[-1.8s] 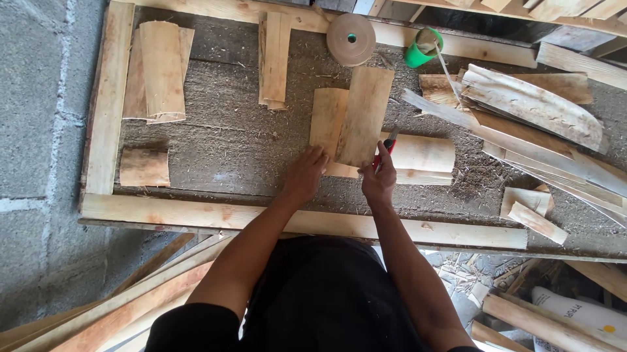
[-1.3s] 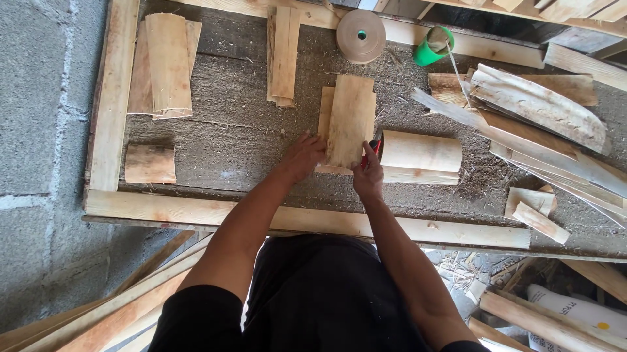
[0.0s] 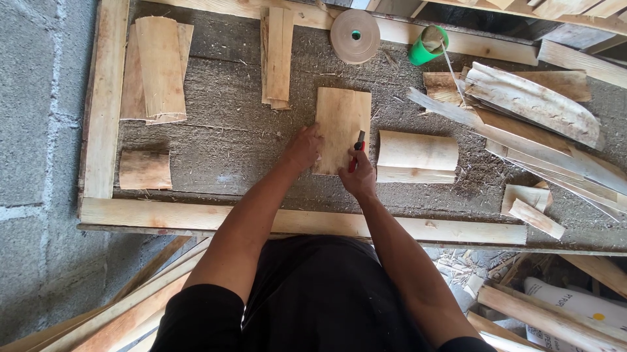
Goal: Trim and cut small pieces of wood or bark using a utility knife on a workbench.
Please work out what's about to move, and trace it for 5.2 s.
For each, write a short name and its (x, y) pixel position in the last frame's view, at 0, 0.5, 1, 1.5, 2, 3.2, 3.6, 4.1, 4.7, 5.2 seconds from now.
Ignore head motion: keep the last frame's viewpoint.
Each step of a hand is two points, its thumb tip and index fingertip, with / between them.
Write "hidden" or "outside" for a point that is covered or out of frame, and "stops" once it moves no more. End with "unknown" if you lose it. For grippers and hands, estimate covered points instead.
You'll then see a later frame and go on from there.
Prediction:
left hand: (318, 159)/(323, 142) (315, 158)/(318, 145) (314, 156)/(320, 145) (314, 158)/(322, 142) (314, 159)/(321, 144) (315, 153)/(320, 141) (326, 130)/(324, 125) (334, 102)/(330, 89) (329, 127)/(335, 88) (329, 126)/(335, 91)

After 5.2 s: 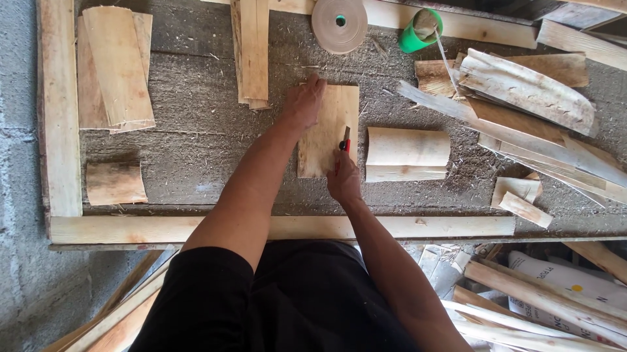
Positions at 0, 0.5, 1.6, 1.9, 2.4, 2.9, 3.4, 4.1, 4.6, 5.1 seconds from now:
red utility knife: (345, 145) (345, 143) (346, 142) (347, 145) (372, 141) (340, 104) (339, 103) (338, 103) (337, 110) (338, 119)
left hand: (314, 122)/(320, 83) (315, 123)/(318, 80) (316, 108)/(325, 100) (322, 159)/(324, 103) (316, 152)/(321, 98) (319, 158)/(327, 100) stops
right hand: (331, 171)/(336, 154) (328, 171)/(337, 153) (329, 170)/(337, 154) (328, 170)/(338, 154) (362, 159)/(358, 149) (340, 126)/(346, 100) (340, 123)/(346, 97) (344, 127)/(343, 97) (344, 132)/(343, 106) (343, 141)/(340, 114)

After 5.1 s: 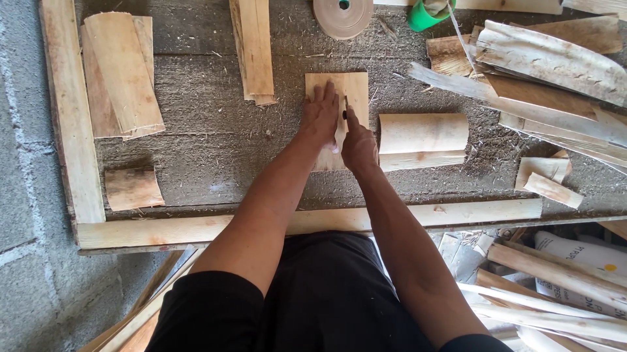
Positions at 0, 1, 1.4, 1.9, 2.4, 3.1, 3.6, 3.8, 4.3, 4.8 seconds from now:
red utility knife: (346, 112) (345, 140) (346, 152) (345, 167) (345, 181) (351, 189) (345, 90) (343, 90) (343, 88) (344, 100)
right hand: (352, 135)/(348, 107) (348, 162)/(350, 134) (352, 175)/(350, 150) (348, 189)/(349, 163) (350, 205)/(350, 176) (355, 211)/(352, 186) (348, 110)/(349, 84) (347, 108)/(347, 83) (348, 111)/(346, 85) (349, 121)/(345, 96)

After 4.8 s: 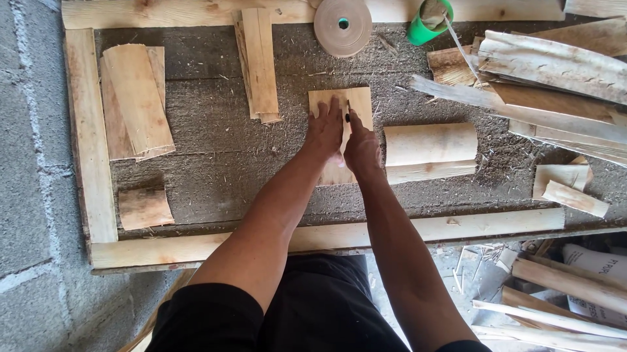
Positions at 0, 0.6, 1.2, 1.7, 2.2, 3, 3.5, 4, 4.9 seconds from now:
red utility knife: (349, 115) (350, 142) (352, 175) (353, 188) (354, 208) (355, 185) (356, 195) (367, 191) (372, 162)
pale wood sheet with dark smudge: (331, 137) (331, 137) (331, 137) (331, 137) (331, 137) (331, 137) (331, 137) (331, 137) (351, 139)
wide wood sheet with knot: (362, 110) (362, 110) (362, 110) (362, 110) (362, 110) hidden hidden hidden (324, 143)
left hand: (339, 168)/(336, 105) (338, 168)/(334, 107) (340, 171)/(336, 109) (342, 174)/(337, 107) (340, 176)/(336, 108) (338, 163)/(353, 116) (338, 169)/(353, 116) (340, 168)/(347, 108) (321, 163)/(324, 161)
right hand: (355, 135)/(350, 112) (356, 163)/(353, 139) (360, 197)/(358, 171) (359, 210)/(357, 186) (362, 233)/(357, 204) (361, 205)/(360, 180) (365, 217)/(359, 192) (367, 205)/(370, 196) (363, 170)/(362, 173)

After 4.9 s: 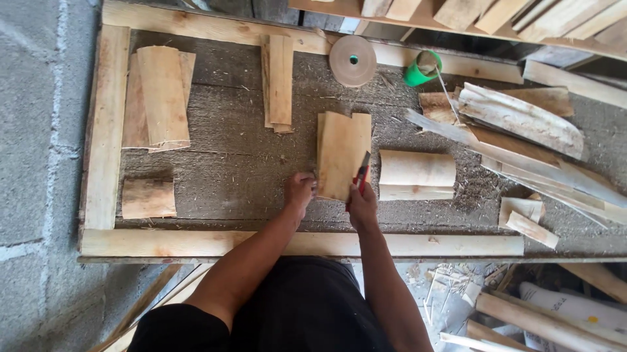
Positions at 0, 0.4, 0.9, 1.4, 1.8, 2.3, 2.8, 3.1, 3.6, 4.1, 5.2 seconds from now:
red utility knife: (360, 178) (381, 188) (369, 194) (400, 215) (418, 230) (413, 223) (412, 218) (426, 223) (446, 228) (474, 238) (435, 208)
pale wood sheet with dark smudge: (343, 156) (364, 162) (345, 171) (389, 186) (416, 197) (409, 192) (401, 192) (420, 194) (449, 200) (487, 207) (426, 188)
wide wood sheet with knot: (321, 154) (310, 150) (165, 112) stops
narrow wood strip: (363, 132) (363, 132) (363, 132) (363, 132) (362, 147) (322, 131) (276, 95) stops
curved wood sheet: (417, 168) (417, 168) (417, 168) (417, 168) (417, 168) (417, 168) (417, 168) (417, 168) (417, 168) (429, 175) (348, 158)
left hand: (312, 178)/(315, 177) (291, 174)/(292, 168) (158, 124)/(144, 122) (353, 177)/(336, 163) (361, 176)/(347, 156) (309, 143)/(306, 142) (355, 164)/(350, 163) (427, 296)/(426, 287) (460, 278)/(461, 272) (398, 179)/(392, 172) (342, 198)/(340, 198)
right hand: (352, 185)/(350, 188) (374, 195)/(371, 190) (363, 203)/(360, 195) (391, 222)/(391, 209) (410, 232)/(409, 220) (405, 226)/(403, 216) (401, 225)/(401, 214) (416, 226)/(413, 218) (437, 229)/(436, 220) (468, 236)/(467, 229) (426, 216)/(425, 209)

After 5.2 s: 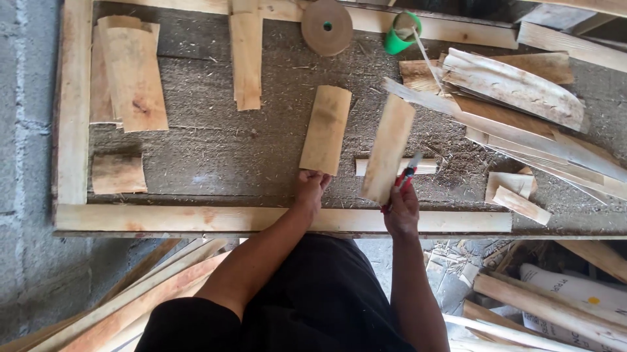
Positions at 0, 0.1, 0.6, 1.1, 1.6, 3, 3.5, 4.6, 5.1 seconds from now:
red utility knife: (405, 176) (392, 171) (371, 157) (352, 146) stops
pale wood sheet with dark smudge: (388, 150) (373, 143) (347, 137) (328, 128) (329, 131) stops
curved wood sheet: (325, 130) (326, 135) (319, 123) (310, 125) (312, 119) hidden hidden hidden hidden
left hand: (319, 171)/(317, 171) (323, 179)/(322, 178) (314, 153)/(319, 146) (304, 152)/(318, 140) (303, 141)/(306, 138) (313, 156)/(314, 127) stops
right hand: (396, 184)/(395, 177) (384, 181)/(382, 174) (360, 169)/(362, 167) (343, 158)/(343, 156) (342, 159)/(348, 160) stops

